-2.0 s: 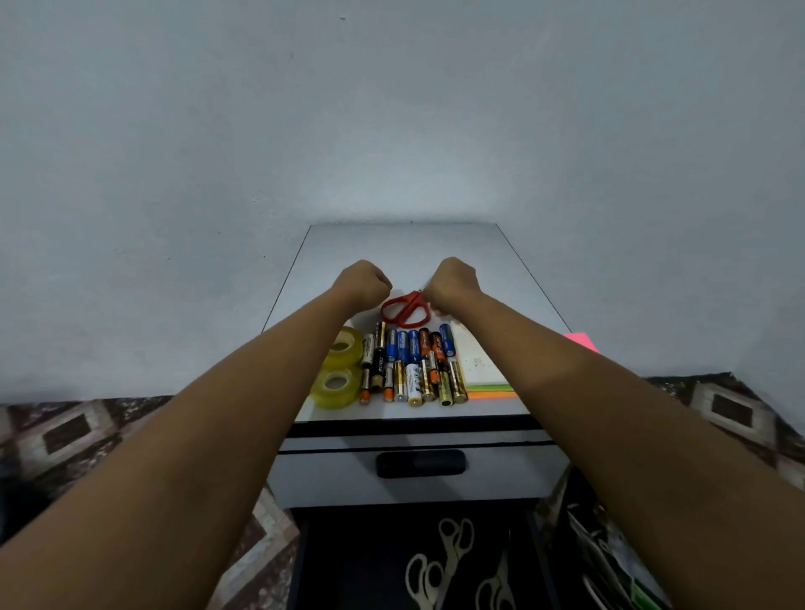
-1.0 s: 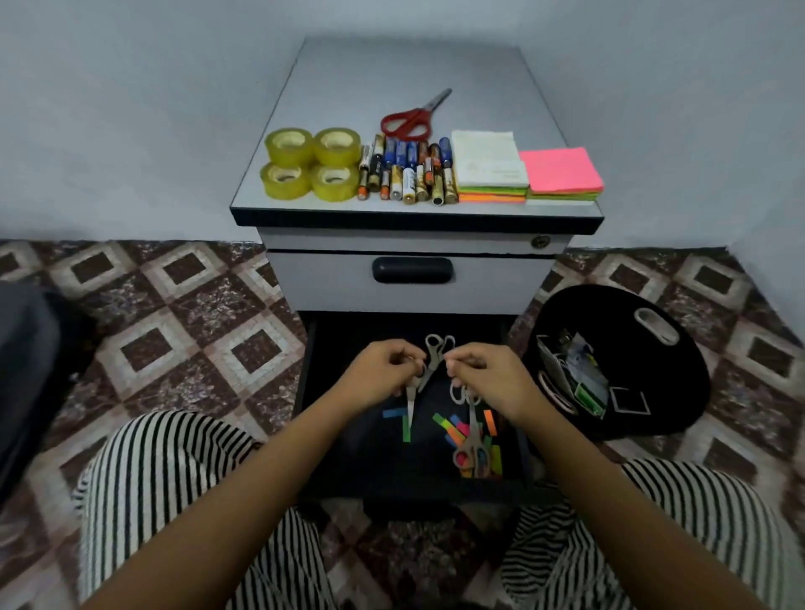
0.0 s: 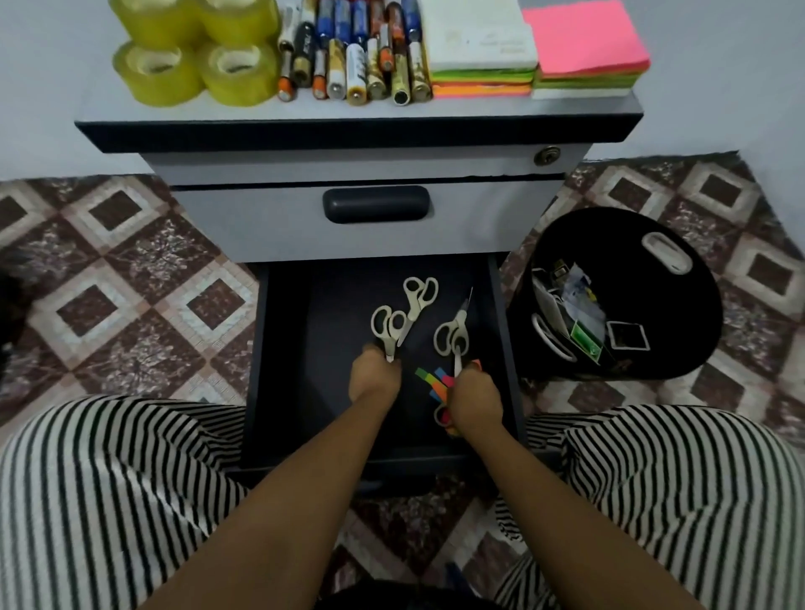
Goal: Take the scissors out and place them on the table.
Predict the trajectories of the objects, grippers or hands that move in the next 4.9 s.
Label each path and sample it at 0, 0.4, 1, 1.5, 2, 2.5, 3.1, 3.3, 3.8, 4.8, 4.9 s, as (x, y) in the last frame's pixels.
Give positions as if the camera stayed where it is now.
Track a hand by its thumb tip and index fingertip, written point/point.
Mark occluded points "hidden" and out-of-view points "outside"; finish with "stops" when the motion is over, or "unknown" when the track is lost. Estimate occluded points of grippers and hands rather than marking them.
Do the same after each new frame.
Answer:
cream-handled scissors: (389, 332) (389, 333) (386, 329) (437, 278) outside outside outside outside outside outside outside
cream-handled scissors: (450, 402) (450, 396) (467, 398) (489, 387) (541, 68) outside outside outside outside outside outside
left hand: (392, 357)/(381, 357) (388, 363)/(384, 373) (368, 366)/(376, 364) (409, 334)/(417, 331) (425, 48)/(429, 45) outside outside outside outside (408, 330)/(414, 332) (411, 325)/(413, 323)
right hand: (457, 386)/(468, 380) (449, 377)/(455, 383) (467, 349)/(464, 353) (485, 304)/(475, 299) (528, 59)/(510, 51) outside outside outside outside (432, 339)/(437, 351) (437, 335)/(459, 320)

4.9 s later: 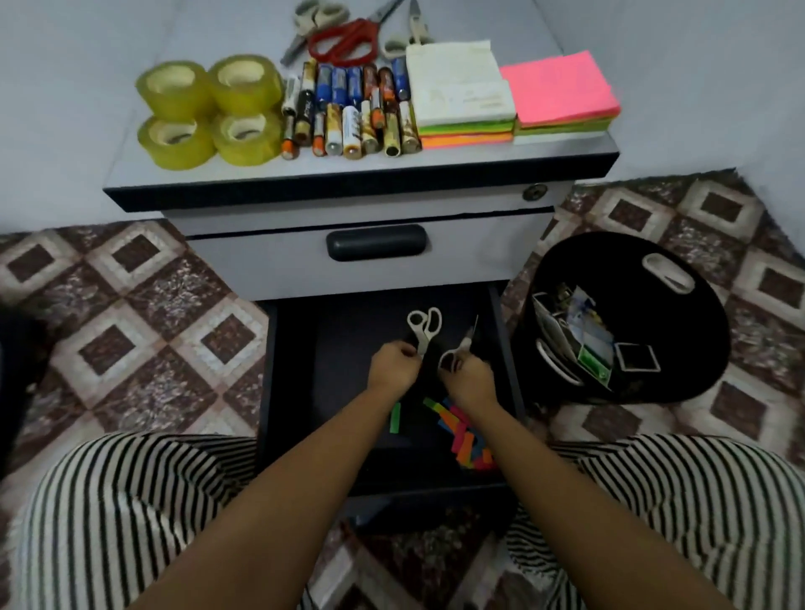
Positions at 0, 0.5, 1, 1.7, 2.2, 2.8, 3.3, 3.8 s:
cream-handled scissors: (424, 330) (424, 332) (416, 331) (403, 289) (383, 21) outside outside outside
cream-handled scissors: (457, 355) (458, 350) (439, 357) (430, 348) (433, 128) (387, 7) (377, 26) (381, 10)
left hand: (415, 355)/(418, 353) (415, 358)/(406, 353) (416, 366)/(424, 369) (405, 350)/(413, 343) (396, 129)/(404, 115) outside outside outside
right hand: (442, 364)/(463, 348) (456, 362)/(472, 346) (441, 348)/(436, 356) (436, 365)/(437, 349) (439, 137)/(444, 105) outside outside/(371, 10) outside

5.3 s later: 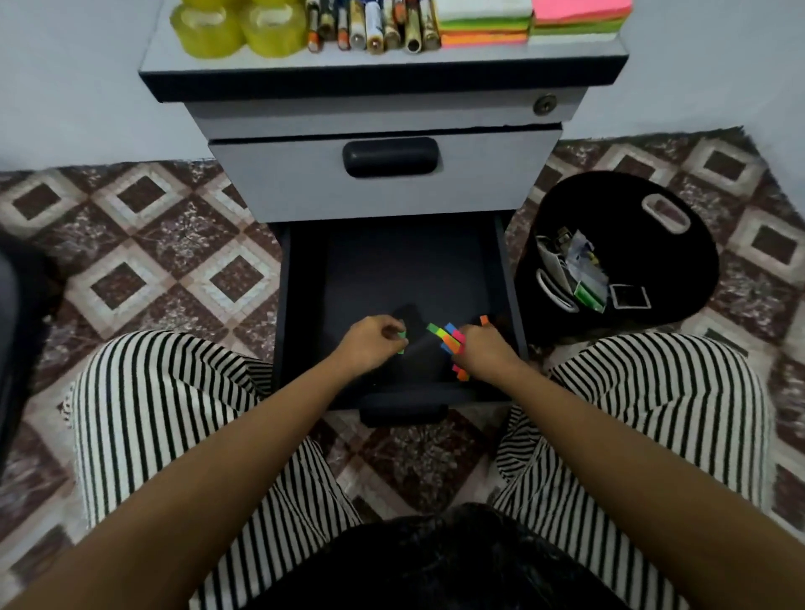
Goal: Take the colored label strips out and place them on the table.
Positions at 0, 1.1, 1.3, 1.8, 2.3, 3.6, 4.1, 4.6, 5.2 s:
bunch of multicolored label strips: (450, 337) (450, 337) (443, 343) (445, 340) (450, 339) (440, 329) (438, 306) (451, 191) outside
left hand: (404, 341)/(402, 331) (402, 345)/(399, 322) (406, 347)/(396, 321) (435, 344)/(436, 318) (436, 343)/(432, 325) (428, 339)/(429, 335) (431, 325)/(429, 315) (437, 213)/(441, 211) outside
right hand: (445, 349)/(461, 349) (469, 348)/(473, 335) (463, 368)/(477, 339) (459, 338)/(462, 333) (464, 337)/(467, 338) (447, 331)/(445, 325) (445, 304)/(446, 296) (462, 190)/(456, 177) outside

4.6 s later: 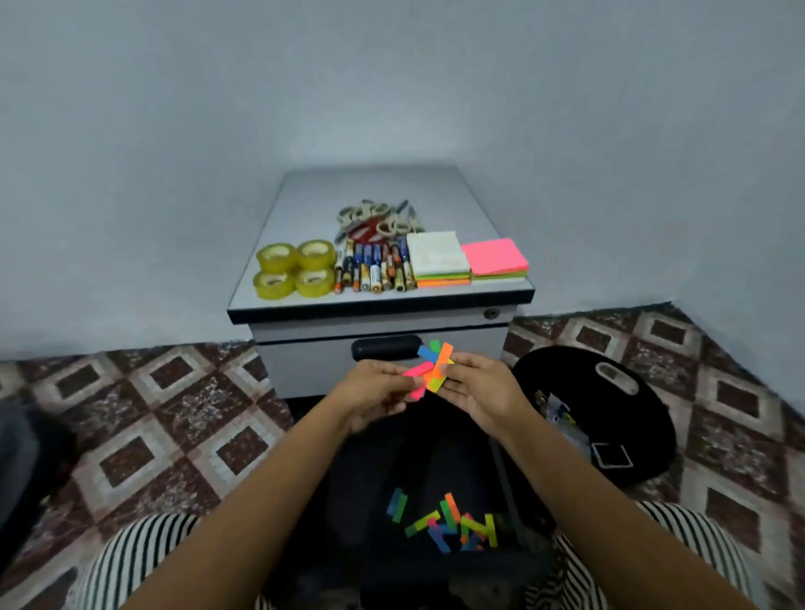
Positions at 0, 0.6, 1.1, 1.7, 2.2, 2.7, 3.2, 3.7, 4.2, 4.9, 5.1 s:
bunch of multicolored label strips: (430, 369) (442, 209) (449, 200) (456, 222) (456, 222) (456, 222) (456, 222) hidden hidden hidden hidden
left hand: (422, 384)/(424, 383) (434, 227)/(435, 225) (438, 208)/(434, 206) (435, 214)/(435, 204) (438, 201)/(439, 195) (421, 372)/(425, 363) (403, 498)/(402, 489) (391, 509)/(386, 502) (402, 509)/(381, 487) (397, 505)/(393, 479) (413, 521)/(409, 477)
right hand: (438, 367)/(434, 358) (453, 214)/(455, 206) (453, 204)/(459, 202) (469, 210)/(471, 213) (464, 199)/(461, 196) (434, 367)/(429, 357) (438, 501)/(437, 493) (461, 516)/(465, 505) (469, 514)/(469, 508) (468, 485)/(468, 494) (472, 507)/(476, 506)

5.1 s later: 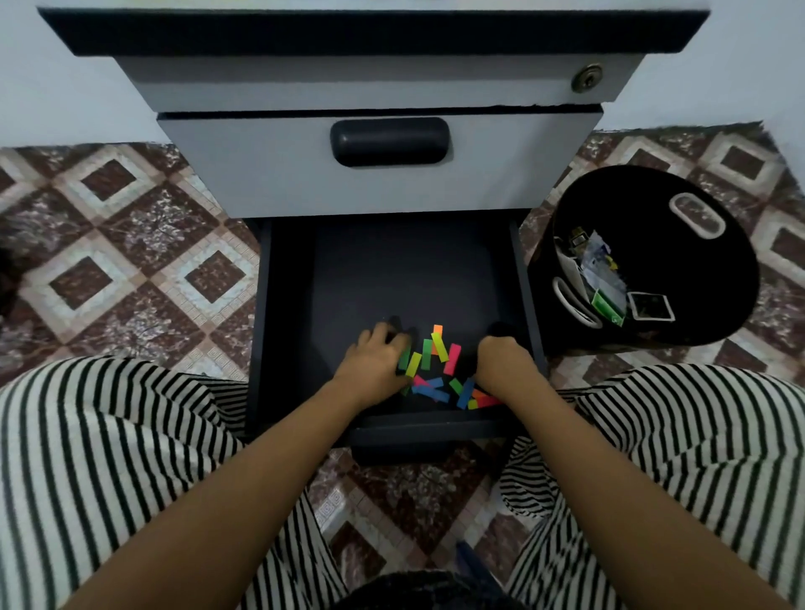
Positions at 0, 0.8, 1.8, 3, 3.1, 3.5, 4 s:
pink, yellow and green label strips: (441, 352) (438, 354) (432, 353) (423, 351) (417, 350) (421, 353) (421, 356)
left hand: (412, 377)/(409, 330) (417, 369)/(415, 331) (403, 366)/(397, 340) (395, 350)/(400, 349) (391, 351)/(394, 348) (388, 350)/(386, 346) (382, 353)/(385, 353)
right hand: (483, 367)/(487, 364) (443, 363)/(447, 347) (434, 375)/(445, 341) (426, 357)/(429, 356) (420, 360)/(424, 357) (430, 357)/(425, 329) (434, 360)/(430, 344)

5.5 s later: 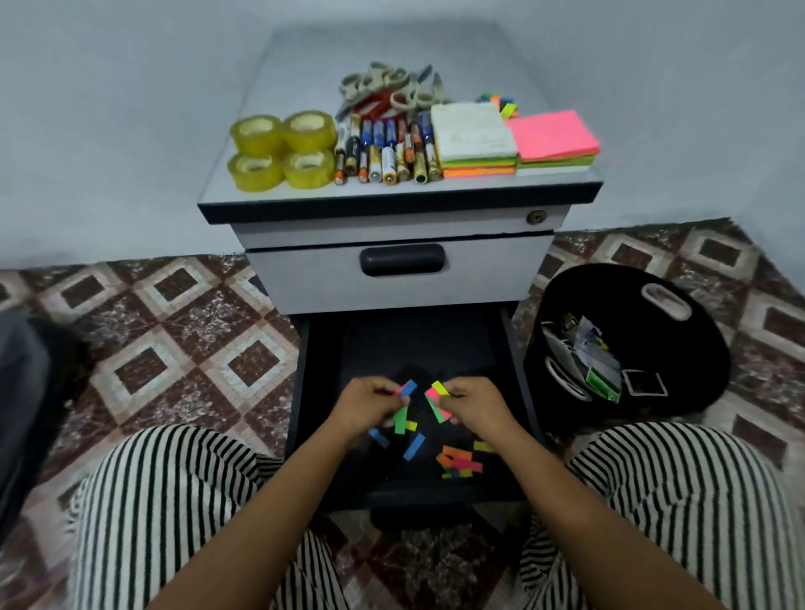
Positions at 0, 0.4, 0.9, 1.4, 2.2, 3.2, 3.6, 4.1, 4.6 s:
blue and green label strips: (404, 404) (427, 317) (473, 93) (498, 40) (487, 84) (487, 84) (487, 84) hidden hidden
pink, yellow and green label strips: (438, 400) (468, 310) (512, 96) (516, 62) (511, 91) (511, 91) (511, 91) hidden hidden
left hand: (406, 402)/(405, 400) (432, 309)/(431, 309) (475, 89)/(474, 90) (496, 34)/(494, 35) (490, 44)/(480, 42) (418, 337)/(419, 321) (396, 425)/(396, 410) (387, 443)/(392, 415) (381, 439)/(384, 411)
right hand: (434, 399)/(431, 400) (461, 306)/(456, 307) (503, 97)/(508, 98) (509, 50)/(514, 56) (525, 57)/(524, 47) (434, 334)/(430, 315) (451, 428)/(449, 409) (456, 464)/(456, 428) (447, 447)/(448, 431)

